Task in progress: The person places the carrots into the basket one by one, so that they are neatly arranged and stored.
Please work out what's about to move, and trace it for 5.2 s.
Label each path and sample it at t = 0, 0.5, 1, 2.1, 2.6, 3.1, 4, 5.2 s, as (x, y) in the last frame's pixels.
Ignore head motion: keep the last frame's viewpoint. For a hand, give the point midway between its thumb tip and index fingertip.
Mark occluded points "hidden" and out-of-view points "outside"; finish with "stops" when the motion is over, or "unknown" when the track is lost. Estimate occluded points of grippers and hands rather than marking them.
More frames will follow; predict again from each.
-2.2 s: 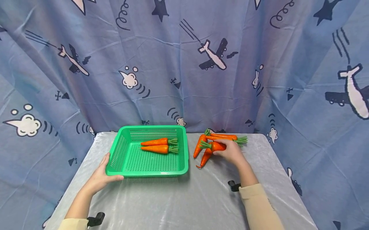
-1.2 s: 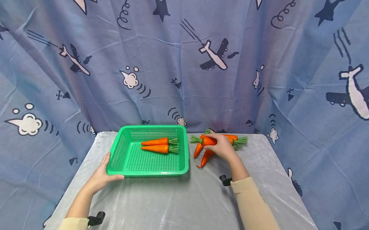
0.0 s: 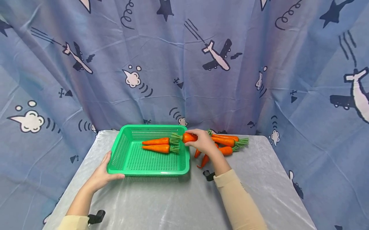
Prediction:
orange carrot with green top: (191, 138) (180, 137) (168, 136) (155, 139) (158, 143) (160, 151) stops
orange carrot with green top: (159, 148) (159, 148) (159, 148) (159, 148) (157, 152) (160, 158) stops
right hand: (191, 138) (180, 137) (168, 137) (157, 140) (159, 140) (162, 139) (170, 128) (197, 129)

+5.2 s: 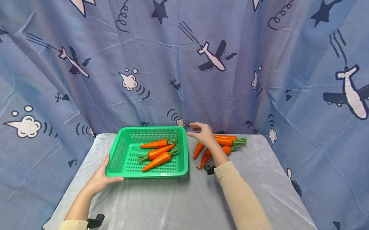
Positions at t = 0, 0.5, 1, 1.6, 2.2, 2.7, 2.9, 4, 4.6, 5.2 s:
orange carrot with green top: (224, 151) (224, 151) (224, 151) (217, 151) (218, 153) (219, 151) (217, 148) (201, 148) (190, 146) (168, 154)
right hand: (194, 129) (209, 138) (222, 146) (225, 151) (225, 153) (225, 150) (223, 148) (208, 148) (196, 147) (175, 154)

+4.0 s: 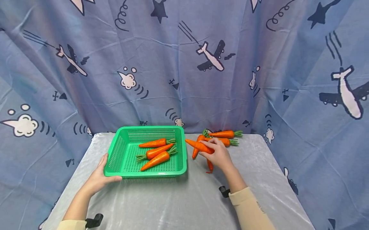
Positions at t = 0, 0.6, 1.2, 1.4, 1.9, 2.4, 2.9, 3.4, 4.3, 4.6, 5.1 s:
orange carrot with green top: (201, 147) (189, 145) (167, 153) (160, 156) (149, 164) (150, 168) (153, 169) stops
orange carrot with curled tip: (210, 164) (210, 164) (210, 164) (210, 164) (210, 164) (210, 164) (210, 164) (210, 164) (210, 164) (210, 164) (211, 153)
right hand: (206, 147) (195, 146) (174, 154) (167, 157) (157, 164) (161, 167) (165, 158) (178, 150) (207, 143) (212, 145) (215, 149)

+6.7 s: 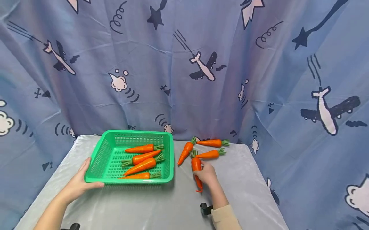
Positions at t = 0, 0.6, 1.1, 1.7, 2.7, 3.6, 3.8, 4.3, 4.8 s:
orange carrot with curled tip: (197, 170) (195, 166) (194, 160) (184, 153) (162, 153) (142, 162) (140, 166) stops
right hand: (204, 166) (202, 163) (200, 156) (190, 151) (168, 152) (151, 160) (149, 164) (152, 166) (154, 162)

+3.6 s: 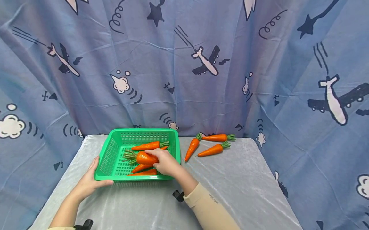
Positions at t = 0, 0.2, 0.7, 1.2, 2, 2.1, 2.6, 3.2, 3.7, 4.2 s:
orange carrot with curled tip: (149, 159) (147, 164) stops
orange carrot with green top: (142, 168) (142, 168) (146, 162) (147, 160) stops
right hand: (157, 158) (156, 162) (159, 163) (160, 159) (178, 149) (181, 148) (196, 144) (215, 146) (217, 147) (218, 151)

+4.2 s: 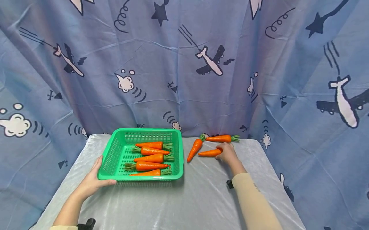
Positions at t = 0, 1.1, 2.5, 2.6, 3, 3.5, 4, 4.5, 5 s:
orange carrot with green top: (212, 153) (211, 150) (199, 142) (197, 140) (187, 136) (172, 132) (159, 131) (150, 134) (148, 138)
right hand: (222, 152) (219, 149) (207, 141) (206, 140) (196, 135) (182, 132) (169, 131) (159, 134) (158, 139)

